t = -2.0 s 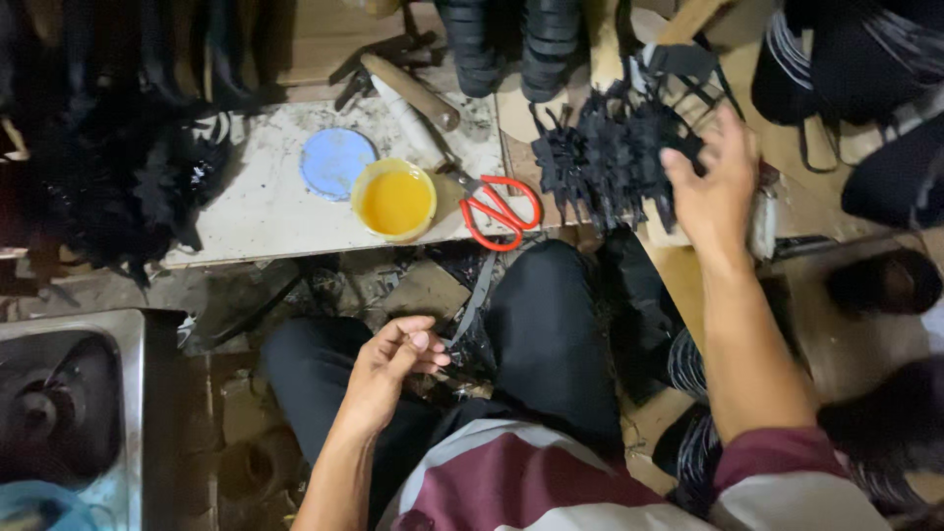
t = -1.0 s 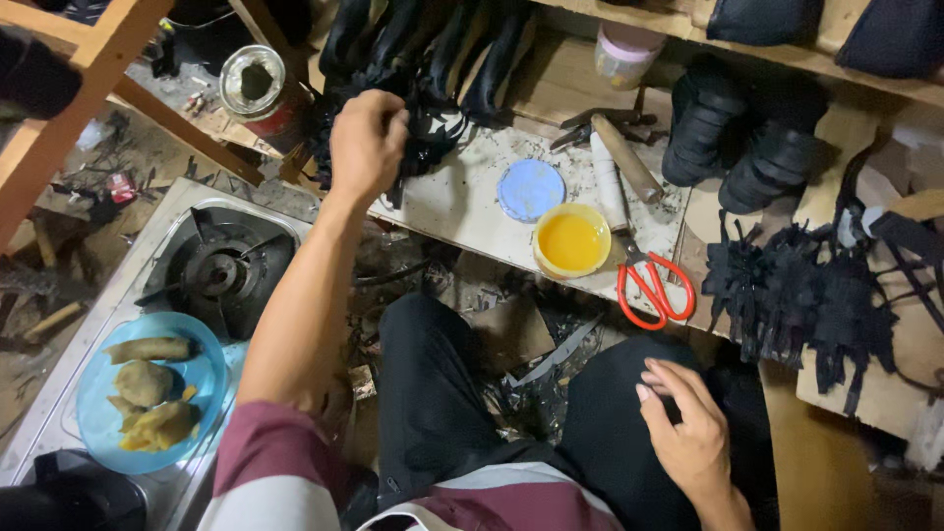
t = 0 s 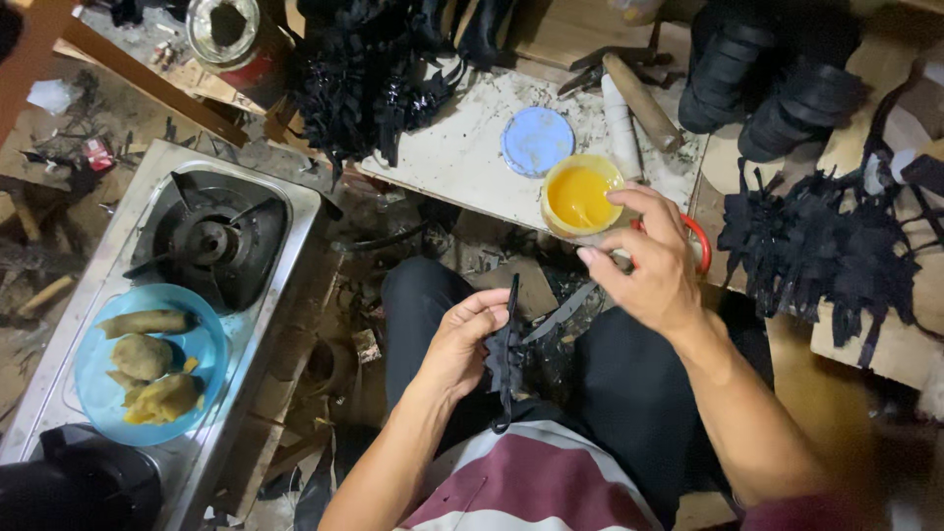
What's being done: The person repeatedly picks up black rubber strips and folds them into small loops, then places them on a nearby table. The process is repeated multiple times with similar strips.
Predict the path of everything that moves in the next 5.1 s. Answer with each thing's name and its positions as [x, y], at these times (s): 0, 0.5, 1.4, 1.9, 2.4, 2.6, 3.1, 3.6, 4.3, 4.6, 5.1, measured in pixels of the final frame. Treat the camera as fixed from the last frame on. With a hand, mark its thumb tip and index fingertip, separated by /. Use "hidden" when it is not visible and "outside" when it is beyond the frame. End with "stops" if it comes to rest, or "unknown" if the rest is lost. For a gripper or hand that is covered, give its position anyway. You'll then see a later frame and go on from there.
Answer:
black rubber strip with flower ornament: [506, 358] [521, 367] [524, 327] [541, 293] [500, 280] [500, 279] [495, 277] [489, 267] stops
left hand: [501, 314]/[514, 295] [521, 327]/[533, 300] [512, 305]/[509, 271] [553, 346]/[558, 343] [520, 310]/[524, 308] [517, 306]/[521, 304] [511, 302]/[516, 304] [506, 294]/[508, 302] [497, 288]/[501, 296] [491, 292]/[496, 300] [494, 295]/[499, 303]
right hand: [585, 257]/[602, 246] [556, 320]/[533, 304] [532, 346]/[550, 276] [541, 315]/[564, 254] [539, 328]/[550, 281] [536, 331]/[545, 290] [536, 333]/[540, 288] [530, 338]/[540, 298] [529, 334]/[544, 308] [542, 312]/[551, 283] [572, 239]/[595, 229]

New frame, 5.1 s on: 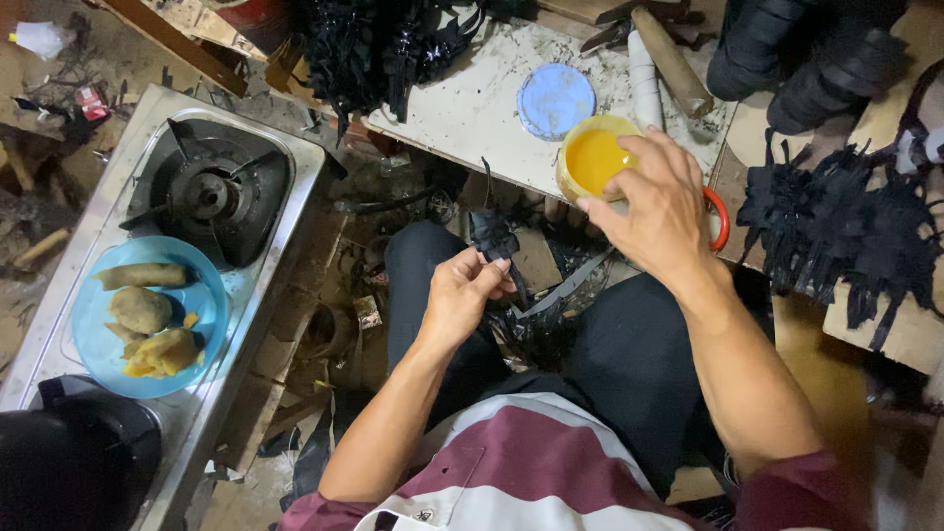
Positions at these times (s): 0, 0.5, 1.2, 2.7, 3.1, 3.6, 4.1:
black rubber strip with flower ornament: [493, 236] [508, 231] [507, 224] [628, 241] [914, 243] hidden hidden
left hand: [503, 262]/[508, 269] [516, 259]/[519, 269] [514, 256]/[518, 263] [551, 308]/[560, 301] [524, 293]/[531, 286] [495, 207]/[495, 201] [456, 43]/[461, 26]
right hand: [588, 204]/[613, 195] [558, 302]/[530, 285] [559, 308]/[534, 301] [634, 268]/[662, 229] outside [912, 278]/[929, 260] [791, 322]/[807, 299]

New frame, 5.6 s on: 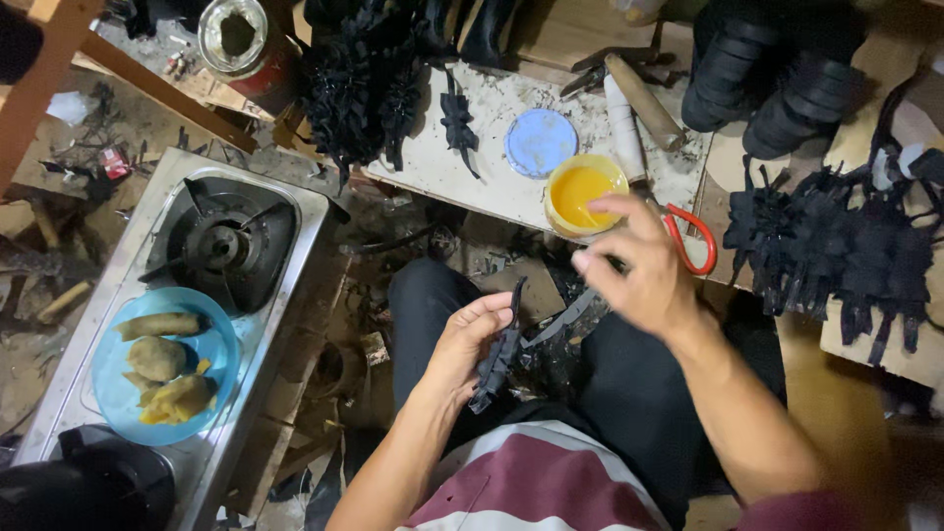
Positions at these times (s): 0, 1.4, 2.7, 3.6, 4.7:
black rubber strip with flower ornament: [499, 361] [514, 362] [506, 286] [485, 258] [502, 254]
left hand: [507, 315]/[520, 299] [513, 317]/[519, 286] [509, 309]/[515, 315] [491, 283]/[493, 291] [507, 280]/[511, 286]
right hand: [581, 264]/[591, 255] [571, 301]/[560, 274] [530, 340]/[542, 283] [566, 254]/[591, 207] [564, 330]/[538, 316]

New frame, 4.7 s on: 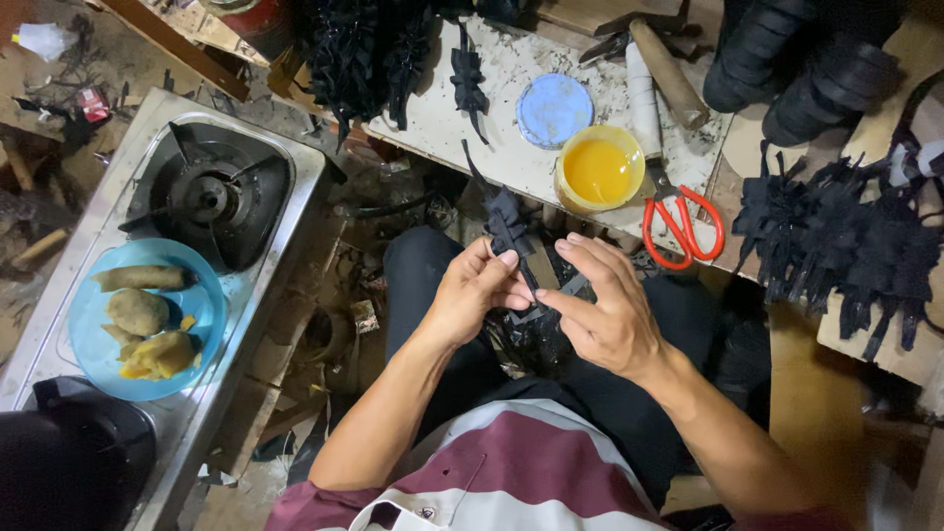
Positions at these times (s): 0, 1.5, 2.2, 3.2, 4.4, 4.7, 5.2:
black rubber strip with flower ornament: [507, 224] [548, 253] [886, 242] hidden hidden hidden hidden
black rubber strip with flower ornament: [468, 81] [468, 81] [468, 81] [497, 161] [558, 293] [527, 334] [518, 331]
left hand: [510, 253]/[514, 259] [541, 278]/[545, 285] [530, 297]/[536, 294] [501, 157]/[499, 148] [551, 302]/[547, 303] [533, 291]/[534, 275] [519, 284]/[535, 262]
right hand: [567, 306]/[542, 290] [563, 282]/[589, 223] [893, 251]/outside [735, 295]/[753, 269] [577, 265]/[583, 225] [576, 215]/[599, 177] [584, 211]/[603, 183]

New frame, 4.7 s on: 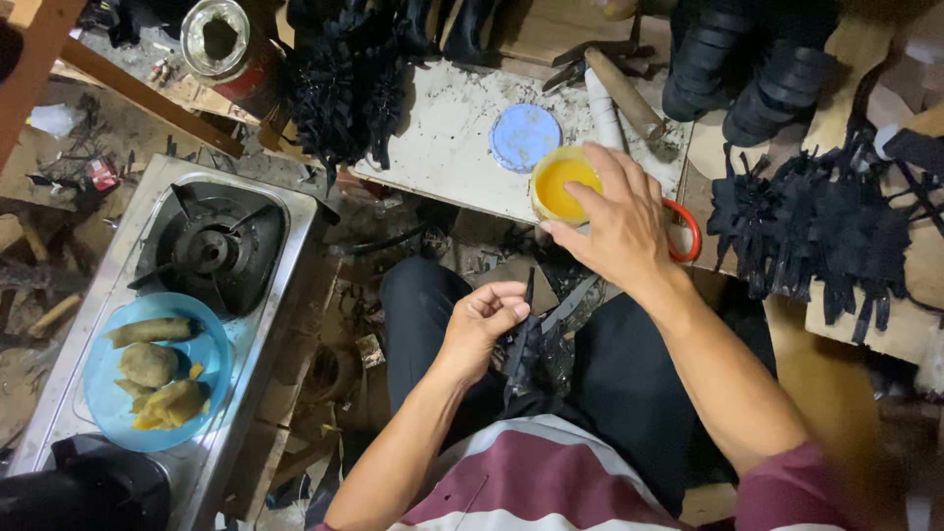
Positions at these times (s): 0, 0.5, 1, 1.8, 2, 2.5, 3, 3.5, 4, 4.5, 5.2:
black rubber strip with flower ornament: [524, 351] [513, 348] [520, 344] [519, 343] [520, 327] [530, 296] [518, 278] [504, 258] [523, 251] [515, 244] [568, 267]
left hand: [524, 308]/[523, 293] [508, 303]/[521, 279] [513, 304]/[527, 278] [505, 305]/[507, 272] [504, 296]/[500, 266] [532, 345]/[541, 343] [522, 327]/[526, 327] [503, 296]/[511, 300] [517, 286]/[523, 292] [508, 282]/[513, 288] [547, 328]/[546, 328]
right hand: [553, 232]/[571, 194] [562, 227]/[575, 199] [542, 299]/[527, 270] [549, 299]/[546, 262] [520, 332]/[530, 269] [538, 289]/[550, 230] [545, 256]/[550, 215] [561, 250]/[576, 240] [559, 324]/[527, 304] [563, 325]/[537, 325] [557, 290]/[585, 234]

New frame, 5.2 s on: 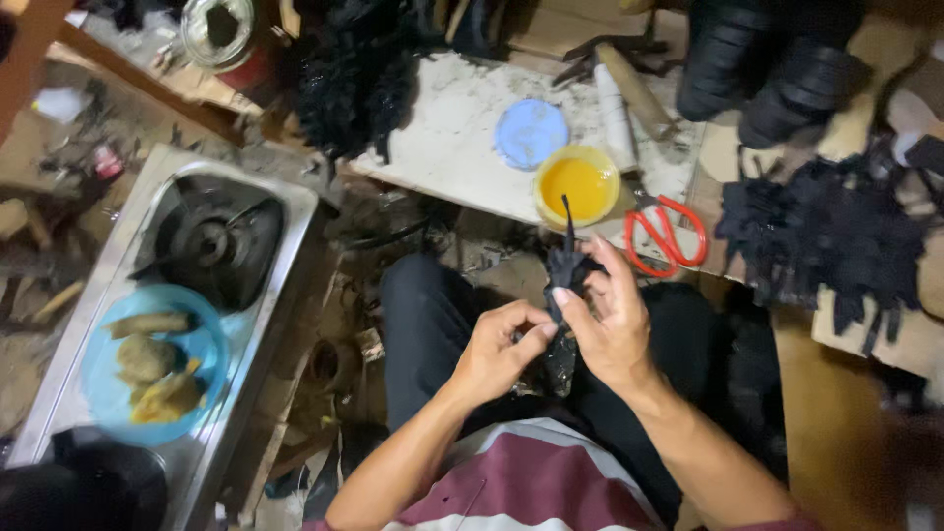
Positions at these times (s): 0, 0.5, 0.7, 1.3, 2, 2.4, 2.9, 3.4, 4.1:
black rubber strip with flower ornament: [571, 271] [851, 215] hidden hidden hidden hidden hidden hidden hidden
black rubber strip with flower ornament: hidden hidden hidden hidden [457, 172] [545, 308] [539, 341] [520, 340] [532, 347]
left hand: [548, 332]/[546, 332] [485, 292]/[492, 285] [458, 256]/[460, 250] [408, 116]/[384, 101] [448, 187]/[452, 187] [526, 328]/[547, 320] [534, 296]/[536, 295] [519, 313]/[520, 314] [521, 350]/[521, 340]
right hand: [558, 295]/[589, 238] [829, 232]/outside [915, 256]/outside [719, 317]/[735, 293] [627, 312]/[640, 279] [570, 295]/[603, 232] [539, 328]/[573, 254] [538, 329]/[559, 267] [534, 323]/[545, 274]

